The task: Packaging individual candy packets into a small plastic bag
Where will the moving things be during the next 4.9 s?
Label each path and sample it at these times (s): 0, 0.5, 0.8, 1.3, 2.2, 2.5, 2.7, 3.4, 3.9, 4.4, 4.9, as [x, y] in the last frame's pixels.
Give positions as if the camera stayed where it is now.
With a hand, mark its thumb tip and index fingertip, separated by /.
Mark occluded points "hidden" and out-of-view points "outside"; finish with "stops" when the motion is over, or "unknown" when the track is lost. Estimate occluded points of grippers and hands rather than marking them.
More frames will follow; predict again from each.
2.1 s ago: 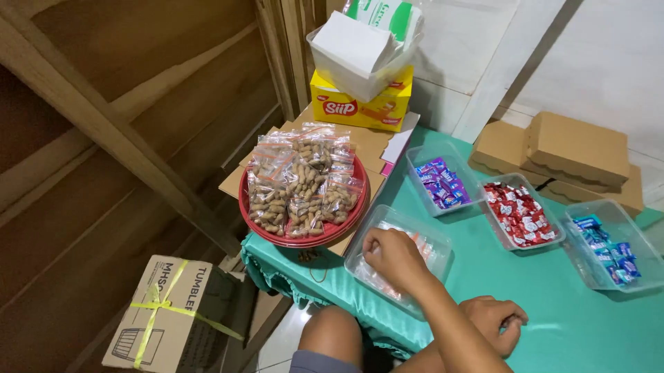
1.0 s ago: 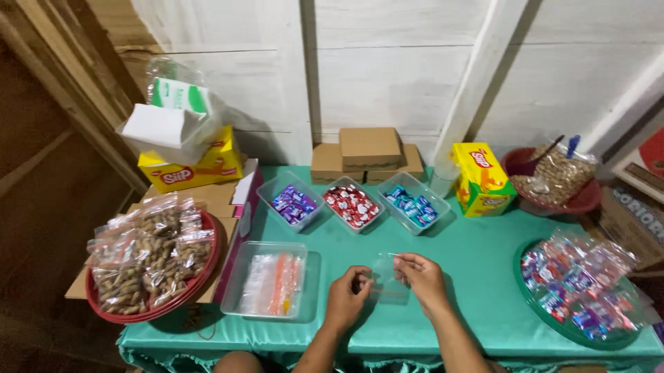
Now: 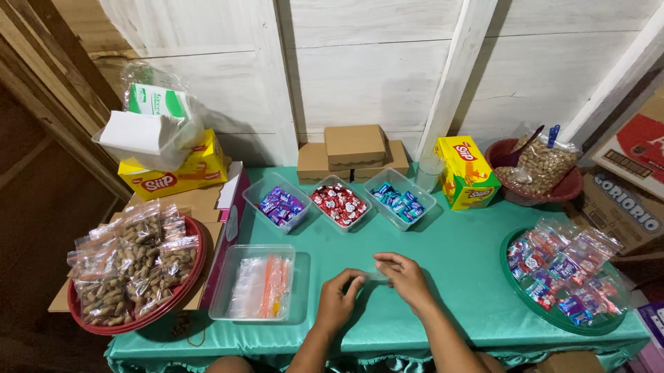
small clear zip bag: [371, 278] [366, 274] [365, 273] [360, 274] [365, 282] [365, 282] [364, 281] [361, 280] [354, 278] stops
left hand: [362, 278]/[366, 279] [352, 268]/[356, 274] [351, 269]/[355, 274] [358, 274]/[361, 273] [351, 269]/[355, 269] [350, 268]/[354, 272] [350, 268]/[354, 272] [349, 269]/[348, 262] [348, 271]/[352, 281] [347, 275]/[351, 286] [348, 274]/[352, 277]
right hand: [378, 264]/[373, 258] [375, 266]/[371, 263] [376, 263]/[374, 264] [363, 269]/[362, 259] [368, 266]/[365, 263] [368, 267]/[365, 264] [367, 267]/[362, 265] [362, 269]/[364, 270] [358, 274]/[358, 271] [357, 278]/[352, 275] [356, 277]/[352, 270]

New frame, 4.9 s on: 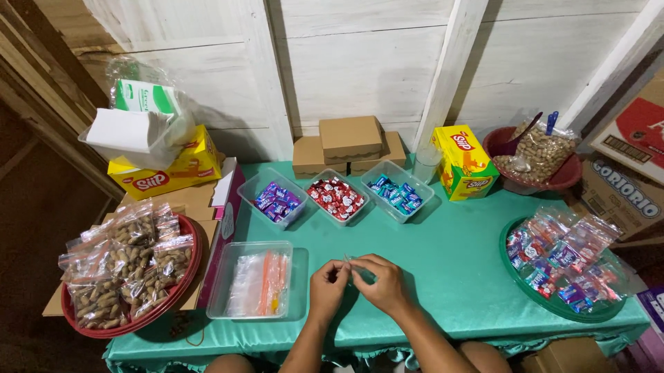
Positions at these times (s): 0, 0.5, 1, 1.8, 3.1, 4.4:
left hand: [346, 268]/[351, 270] [351, 267]/[354, 267] [352, 271]/[354, 272] [360, 274]/[361, 277] [364, 275]/[338, 245] [369, 279]/[362, 261]
right hand: [354, 271]/[350, 263] [356, 268]/[354, 263] [360, 266]/[358, 263] [367, 263]/[359, 257] [371, 261]/[373, 263] [368, 263]/[365, 263]

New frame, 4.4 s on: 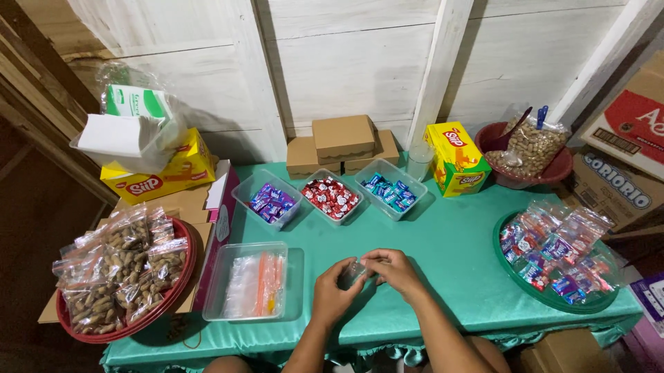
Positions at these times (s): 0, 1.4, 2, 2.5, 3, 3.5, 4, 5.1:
small clear zip bag: [354, 273] hidden hidden [332, 272] [342, 270] [349, 273] [347, 273] [344, 276]
purple candy packet: hidden hidden [258, 203] [265, 193] [347, 231] [367, 253] [356, 261] [343, 278]
left hand: [364, 277]/[357, 260] [347, 280]/[342, 277] unknown
right hand: [363, 261]/[360, 261] [275, 202]/[275, 201] [257, 202]/[266, 200] [265, 190]/[268, 193] [351, 230]/[352, 229] [373, 252]/[373, 251] [362, 261]/[363, 259] [364, 251]/[360, 268]

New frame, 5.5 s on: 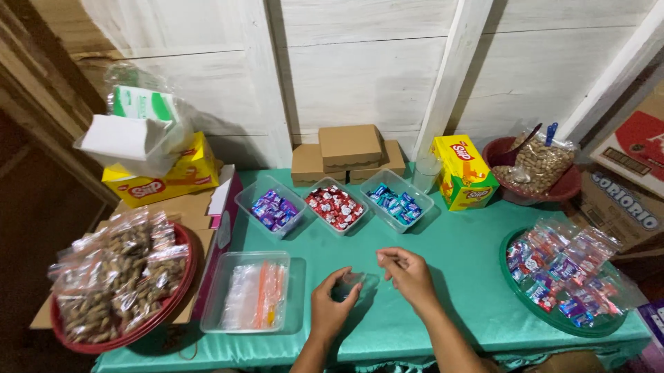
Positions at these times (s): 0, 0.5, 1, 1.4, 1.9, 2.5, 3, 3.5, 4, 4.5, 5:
small clear zip bag: [352, 286] [357, 278] [357, 280] [354, 281] [350, 285] [352, 287] [351, 288] [352, 288] [354, 287] [347, 280] [341, 277]
teal candy packet: hidden hidden hidden [402, 208] [383, 273] [377, 271] [363, 277] [352, 288] [350, 291] [339, 287] [336, 286]
right hand: [380, 256]/[377, 254] [414, 206]/[416, 197] [412, 200]/[411, 200] [394, 209]/[400, 206] [374, 277]/[376, 268] [373, 273]/[373, 265] [368, 277]/[368, 273] [361, 280]/[360, 273] [361, 279]/[363, 275] [347, 223]/[346, 214] [313, 194]/[308, 189]

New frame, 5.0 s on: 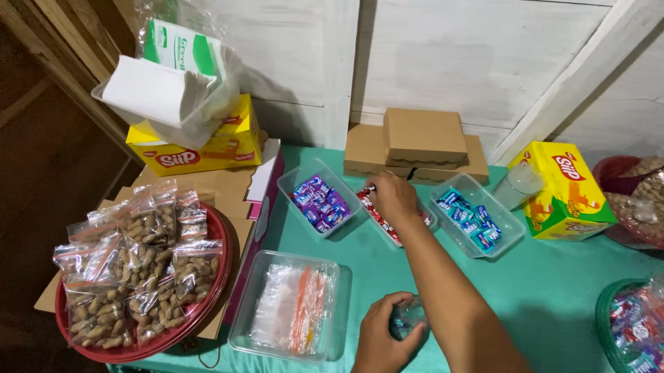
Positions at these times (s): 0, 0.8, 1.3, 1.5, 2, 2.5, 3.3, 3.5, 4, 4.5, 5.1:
small clear zip bag: [409, 317] [415, 323] [424, 333] [427, 331] [423, 333] [417, 333] [431, 329] stops
teal candy packet: [400, 326] [403, 330] [411, 339] [414, 339] [415, 343] [414, 344] [429, 340] [433, 340] hidden hidden [428, 348]
red and white candy packet: [369, 190] [406, 199] [464, 302] [464, 310] [438, 317] [422, 326] stops
left hand: [421, 327]/[412, 298] [425, 334]/[413, 304] [435, 342]/[424, 313] [437, 345]/[427, 314] [440, 347]/[428, 316] [438, 345]/[429, 316] [445, 354]/[425, 304] [447, 353]/[426, 302] [437, 340]/[413, 291] [423, 335]/[410, 291] [415, 316]/[417, 320]
right hand: [374, 194]/[367, 186] [409, 206]/[410, 200] [471, 309]/[466, 299] [470, 319]/[466, 311] [444, 320]/[440, 311] [434, 324]/[428, 322] [444, 323]/[444, 302] [451, 317]/[451, 294] [435, 319]/[430, 308] stops

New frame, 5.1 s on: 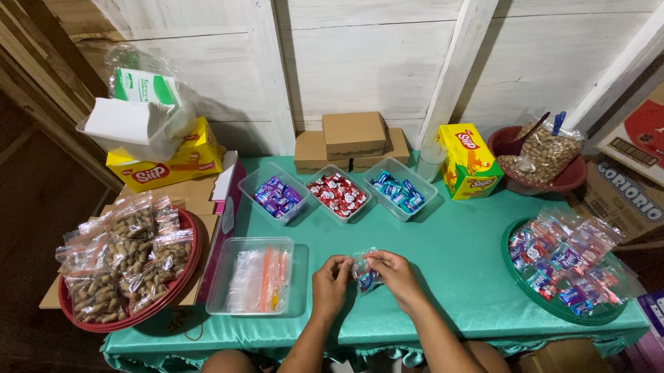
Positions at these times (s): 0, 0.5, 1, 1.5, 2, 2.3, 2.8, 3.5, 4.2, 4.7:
small clear zip bag: [365, 270] [363, 276] [363, 276] [360, 275] [361, 274] [360, 274] [356, 271] [353, 265] [354, 259] [360, 258]
purple candy packet: [367, 279] [363, 283] [364, 284] [361, 282] [360, 280] [358, 280] [354, 279] [351, 271] [348, 263] [352, 263]
teal candy packet: [364, 285] [361, 289] [363, 289] [364, 287] [367, 280] [367, 279] [364, 274] stops
left hand: [349, 260]/[352, 264] [351, 263]/[354, 266] [352, 264]/[357, 268] [348, 262]/[352, 267] [344, 259]/[347, 268] [343, 259]/[347, 269] [338, 258]/[343, 262] [340, 262]/[342, 257] [354, 267]/[340, 246] [357, 270]/[344, 247]
right hand: [367, 261]/[364, 257] [357, 265]/[357, 262] [358, 265]/[359, 262] [357, 263]/[357, 261] [365, 260]/[366, 257] [367, 260]/[367, 256] [366, 259]/[367, 254] [359, 269]/[356, 258] [360, 264]/[369, 243] [367, 257]/[369, 244]

